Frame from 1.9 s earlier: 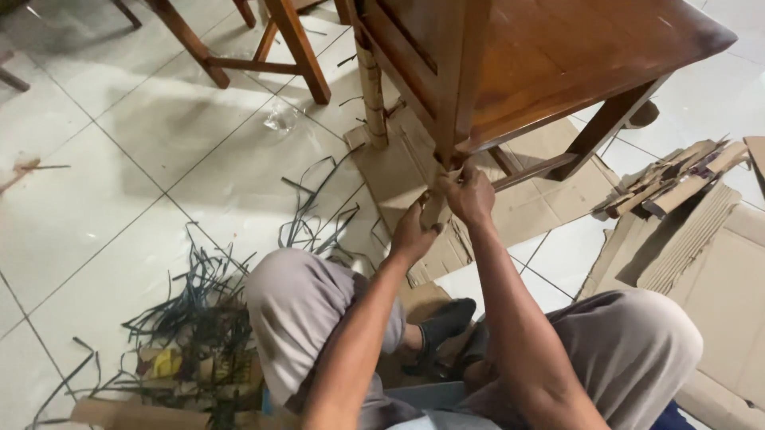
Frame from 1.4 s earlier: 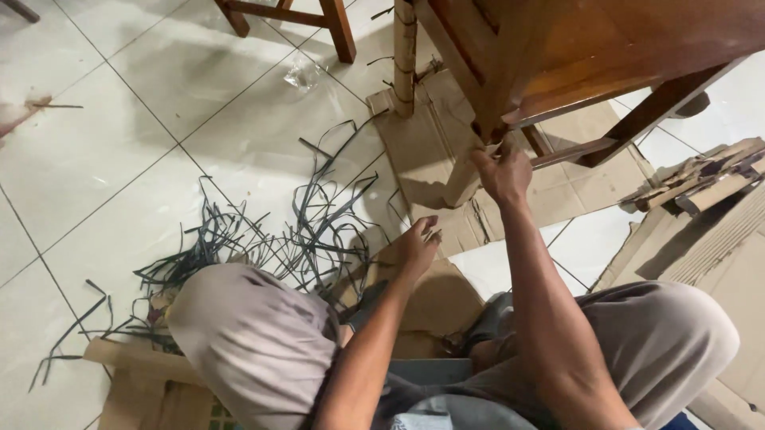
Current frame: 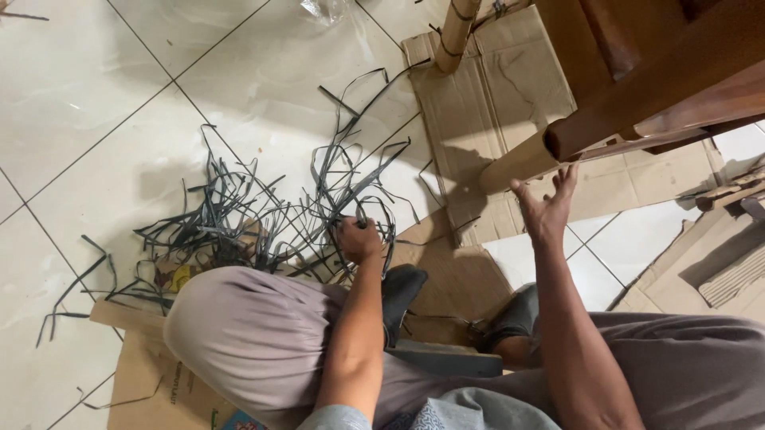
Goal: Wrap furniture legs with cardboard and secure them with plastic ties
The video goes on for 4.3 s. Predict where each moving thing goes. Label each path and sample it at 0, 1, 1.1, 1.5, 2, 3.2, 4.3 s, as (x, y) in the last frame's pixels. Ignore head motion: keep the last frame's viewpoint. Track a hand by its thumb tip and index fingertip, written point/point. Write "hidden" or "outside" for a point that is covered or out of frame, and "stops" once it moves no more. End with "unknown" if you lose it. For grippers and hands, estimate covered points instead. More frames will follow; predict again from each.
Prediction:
black plastic tie: (362, 221) (422, 230) (420, 230) (416, 226) (486, 231) (432, 237) (414, 237)
left hand: (369, 219)/(359, 220) (422, 220)/(420, 221) (422, 224)/(413, 225) (414, 217)/(409, 220) (485, 229)/(483, 224) (406, 235)/(407, 230) (385, 213)/(383, 212)
right hand: (509, 179)/(576, 161) (506, 225)/(497, 235) (507, 226)/(498, 236) (509, 233)/(502, 243) (496, 225)/(488, 233) (482, 240)/(483, 232) (425, 227)/(423, 227)

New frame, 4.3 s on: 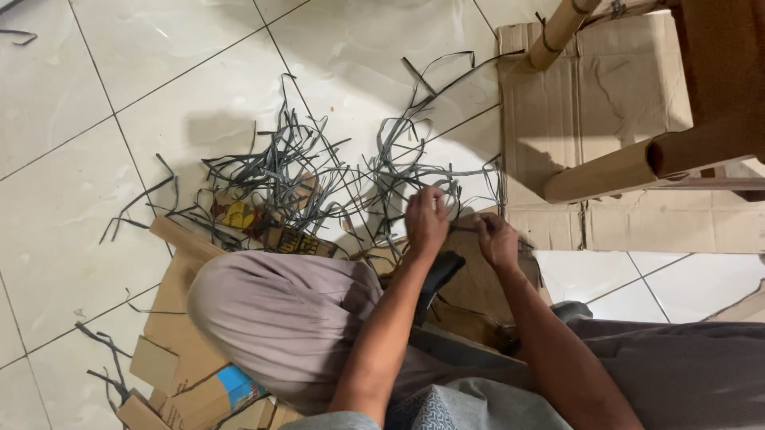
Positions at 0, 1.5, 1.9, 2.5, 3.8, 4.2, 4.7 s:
black plastic tie: (463, 227) (507, 241) (524, 254) (646, 211) (683, 203) (695, 200) (710, 195)
brown cardboard sleeve: (600, 174) (600, 174) (600, 174) (620, 184) (634, 174) stops
right hand: (476, 219)/(474, 219) (534, 256)/(526, 254) (565, 259)/(555, 256) (611, 221)/(664, 201) (691, 219)/(695, 202) (692, 222)/(701, 217) (713, 203)/(698, 202)

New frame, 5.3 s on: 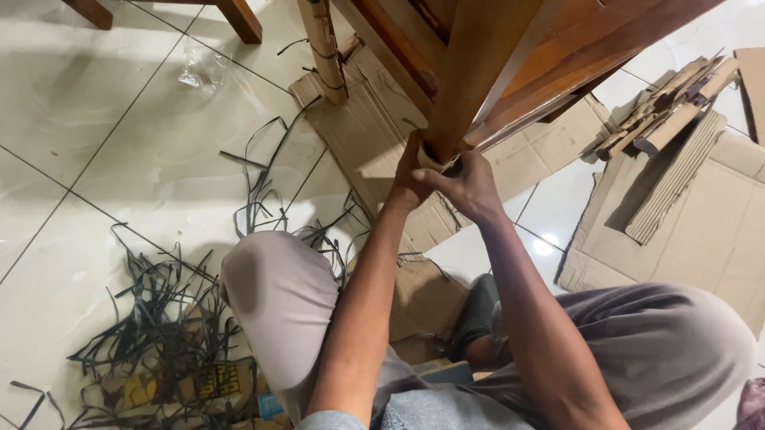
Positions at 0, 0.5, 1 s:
black plastic tie: (418, 127) (410, 150) (418, 160)
left hand: (455, 169)/(438, 136) (418, 156)/(423, 135) (414, 153)/(421, 147)
right hand: (411, 178)/(429, 156) (422, 173)/(430, 162) (437, 173)/(466, 147)

